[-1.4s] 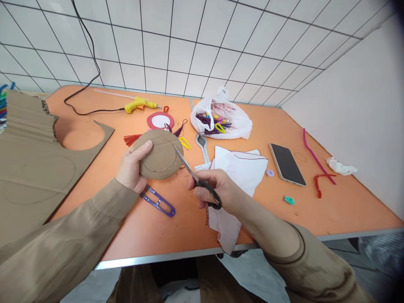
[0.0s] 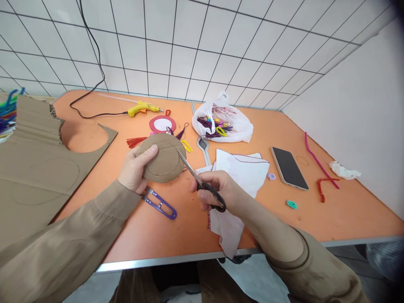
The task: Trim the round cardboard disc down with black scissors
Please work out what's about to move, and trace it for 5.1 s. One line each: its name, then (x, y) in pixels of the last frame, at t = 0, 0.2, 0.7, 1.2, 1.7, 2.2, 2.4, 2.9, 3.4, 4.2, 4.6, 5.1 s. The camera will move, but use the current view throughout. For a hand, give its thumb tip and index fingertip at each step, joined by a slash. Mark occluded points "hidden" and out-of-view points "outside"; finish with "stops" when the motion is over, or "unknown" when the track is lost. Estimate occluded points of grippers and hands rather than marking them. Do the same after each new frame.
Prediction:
left hand: (161, 145)/(161, 144) (161, 145)/(161, 143) (158, 144)/(161, 143) (153, 142)/(157, 139) (155, 143)/(159, 141) (162, 144)/(161, 143) (162, 145)/(161, 144) (161, 145)/(161, 144) (155, 143)/(159, 141) (162, 144)/(162, 144) stops
right hand: (189, 198)/(195, 194) (190, 196)/(196, 195) (189, 193)/(198, 194) (201, 205)/(192, 196) (195, 196)/(193, 191) (193, 197)/(193, 190) (191, 198)/(193, 191) (190, 197)/(199, 196) (210, 198)/(195, 195) (195, 197)/(193, 191) (192, 200)/(193, 191) (191, 196)/(197, 196)

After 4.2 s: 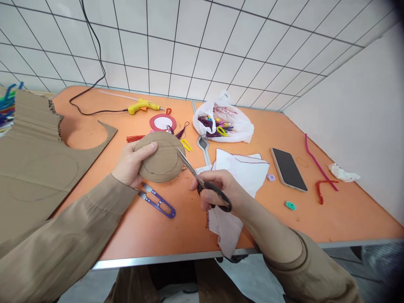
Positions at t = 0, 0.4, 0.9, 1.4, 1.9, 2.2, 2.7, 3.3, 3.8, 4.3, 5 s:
right hand: (195, 196)/(192, 190) (191, 199)/(193, 190) (191, 195)/(197, 196) (195, 201)/(194, 194) (200, 195)/(193, 192) (195, 199)/(194, 192) (190, 201)/(195, 194) (191, 194)/(201, 197) (201, 210)/(195, 200) (197, 197)/(196, 195) (196, 197)/(197, 194)

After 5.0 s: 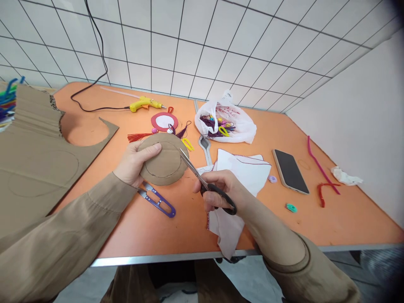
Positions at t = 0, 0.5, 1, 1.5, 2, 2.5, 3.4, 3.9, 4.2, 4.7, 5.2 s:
left hand: (166, 144)/(167, 145) (163, 144)/(165, 146) (164, 143)/(166, 142) (160, 140)/(162, 140) (162, 140)/(163, 140) (159, 138)/(160, 138) (160, 139)/(161, 140) (161, 139)/(161, 140) (161, 140)/(162, 139) (163, 142)/(165, 141) (164, 143)/(166, 142)
right hand: (197, 196)/(198, 193) (196, 195)/(197, 192) (195, 194)/(200, 196) (196, 201)/(197, 194) (197, 199)/(198, 194) (206, 192)/(199, 194) (207, 191)/(198, 192) (205, 193)/(197, 193) (204, 193)/(196, 192) (200, 192)/(194, 192) (201, 194)/(193, 191)

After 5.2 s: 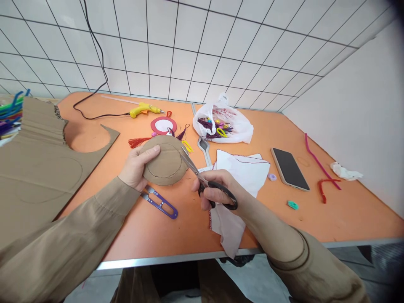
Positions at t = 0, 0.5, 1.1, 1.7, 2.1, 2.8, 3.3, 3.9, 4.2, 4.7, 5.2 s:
right hand: (201, 192)/(194, 191) (198, 193)/(195, 191) (192, 197)/(195, 192) (192, 193)/(196, 194) (191, 197)/(193, 193) (196, 197)/(193, 192) (196, 197)/(194, 191) (197, 198)/(195, 190) (195, 198)/(195, 190) (193, 197)/(194, 189) (190, 197)/(194, 190)

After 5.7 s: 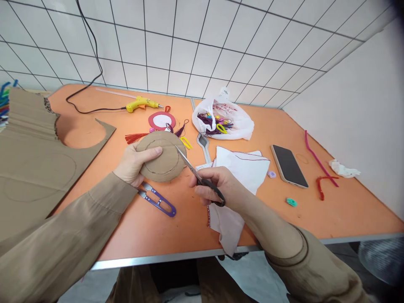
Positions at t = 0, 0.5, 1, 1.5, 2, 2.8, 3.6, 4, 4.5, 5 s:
right hand: (188, 193)/(194, 189) (199, 193)/(194, 188) (198, 192)/(192, 186) (194, 192)/(192, 186) (190, 193)/(194, 188) (199, 191)/(195, 190) (196, 196)/(194, 189) (195, 193)/(194, 189) (191, 196)/(194, 191) (194, 196)/(198, 195)

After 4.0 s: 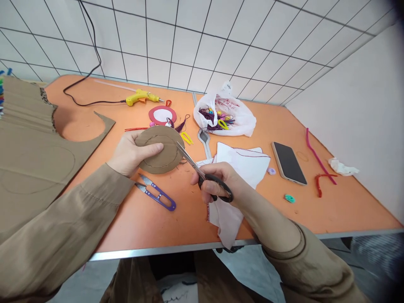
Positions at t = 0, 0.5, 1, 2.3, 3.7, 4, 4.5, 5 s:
right hand: (196, 188)/(194, 185) (192, 191)/(195, 186) (195, 191)/(199, 190) (202, 199)/(194, 192) (194, 193)/(195, 189) (195, 194)/(198, 191) (194, 189)/(202, 191) (204, 197)/(198, 190)

